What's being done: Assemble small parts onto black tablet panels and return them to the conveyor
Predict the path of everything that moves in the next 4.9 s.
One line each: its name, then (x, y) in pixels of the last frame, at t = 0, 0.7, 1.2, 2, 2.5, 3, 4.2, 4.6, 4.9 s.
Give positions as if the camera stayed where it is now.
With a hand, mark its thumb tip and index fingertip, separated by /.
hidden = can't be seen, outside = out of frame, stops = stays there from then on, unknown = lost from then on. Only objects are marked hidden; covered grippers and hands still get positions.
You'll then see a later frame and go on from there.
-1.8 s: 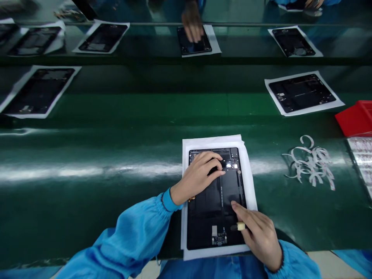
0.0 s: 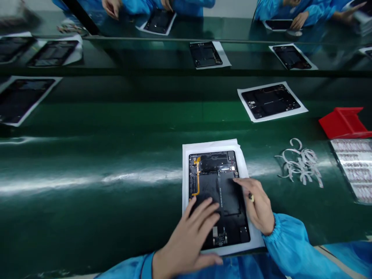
black tablet panel on white sheet: (218, 198) (219, 207) (177, 117) (141, 103) stops
black tweezers with cream wrap: (251, 197) (252, 184) (266, 172) (267, 181) (265, 192) (233, 258) (266, 211) (323, 182) (264, 187)
white backing strip: hidden hidden hidden hidden (224, 202) (224, 219) (240, 221) (302, 178) hidden
left hand: (219, 248)/(214, 213) (190, 192)/(190, 198) (157, 111)/(153, 109) (219, 174)/(221, 165) (223, 183)/(221, 187) (222, 245)/(217, 238) unknown
right hand: (247, 193)/(236, 182) (244, 184)/(246, 189) (256, 167)/(254, 174) (247, 174)/(247, 174) (247, 183)/(245, 186) (228, 236)/(212, 225) (261, 212)/(256, 215) (309, 180)/(307, 184) (267, 186)/(260, 176)

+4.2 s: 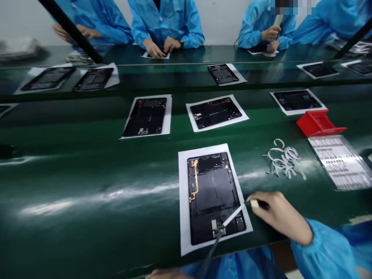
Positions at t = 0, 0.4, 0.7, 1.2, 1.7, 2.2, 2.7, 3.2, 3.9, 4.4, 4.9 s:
black tweezers with cream wrap: (255, 203) (299, 171) (252, 182) (228, 199) (229, 198) (225, 192) (251, 173) (248, 173) (245, 168) (244, 167) (250, 169)
white backing strip: (233, 215) (283, 170) hidden hidden hidden hidden hidden hidden hidden hidden hidden
right hand: (251, 205)/(247, 209) (288, 171)/(288, 176) (254, 181)/(248, 173) (235, 196)/(222, 181) (234, 197)/(222, 183) (227, 189)/(214, 183) (236, 171)/(236, 173) (235, 170)/(234, 173) (230, 168)/(230, 169) (229, 169)/(230, 170) (234, 168)/(235, 170)

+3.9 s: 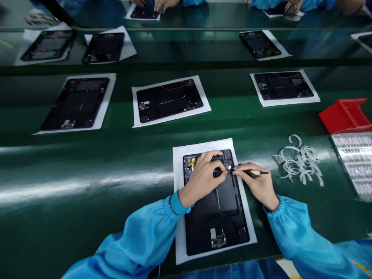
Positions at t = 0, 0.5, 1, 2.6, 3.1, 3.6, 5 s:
black tablet panel on white sheet: (214, 202) (214, 202) (214, 202) (190, 122) (159, 89) (48, 99) (48, 99)
black tablet panel on white sheet: (169, 100) (169, 100) (169, 100) outside (135, 167) (199, 203) (199, 203)
black tweezers with cream wrap: (254, 172) (253, 172) (260, 173) (220, 113) (206, 82) (249, 152) (238, 169)
left hand: (223, 172)/(224, 174) (222, 172)/(223, 174) (223, 171)/(223, 173) (55, 127)/(47, 112) unknown
right hand: (235, 171)/(235, 172) (235, 172)/(235, 173) (240, 171)/(240, 173) (210, 114)/(219, 116) (196, 80)/(201, 92) (237, 150)/(235, 158) (222, 170)/(223, 171)

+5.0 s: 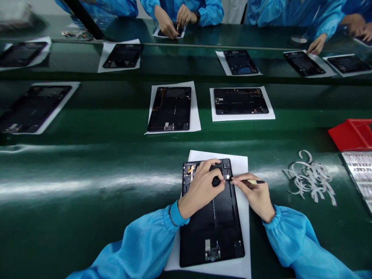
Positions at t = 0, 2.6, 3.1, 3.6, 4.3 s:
black tweezers with cream wrap: (251, 181) (231, 269) (252, 215) (338, 190) (235, 224)
white backing strip: hidden (221, 235) (231, 229) (321, 183) hidden
right hand: (234, 181)/(235, 182) (233, 257)/(224, 237) (255, 219)/(247, 222) (330, 190)/(326, 192) (241, 217)/(227, 207)

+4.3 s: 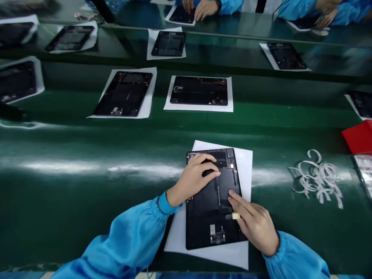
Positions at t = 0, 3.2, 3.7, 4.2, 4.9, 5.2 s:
black tablet panel on white sheet: (199, 91) (159, 100) (173, 143) (194, 208) stops
black tweezers with cream wrap: (235, 216) hidden hidden (263, 179) (238, 180) (240, 178)
left hand: (218, 172)/(218, 173) (138, 110)/(139, 108) unknown

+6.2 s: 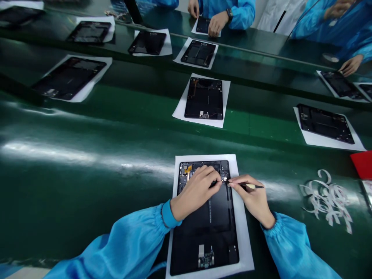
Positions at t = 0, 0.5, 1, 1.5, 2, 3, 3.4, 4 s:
black tweezers with cream wrap: (249, 186) (252, 188) (264, 181) (236, 217) outside (275, 232) (350, 222) (231, 230)
white backing strip: hidden hidden hidden (212, 226) (199, 259) (241, 239) (330, 209) hidden
left hand: (220, 180)/(219, 185) (219, 181)/(219, 185) (214, 178)/(215, 177) (212, 203)/(212, 205) outside unknown
right hand: (231, 184)/(232, 186) (234, 185)/(235, 187) (247, 179)/(248, 180) (229, 212)/(222, 201) outside/(188, 273) (265, 231)/(267, 242) (345, 219)/(337, 214) (234, 220)/(220, 206)

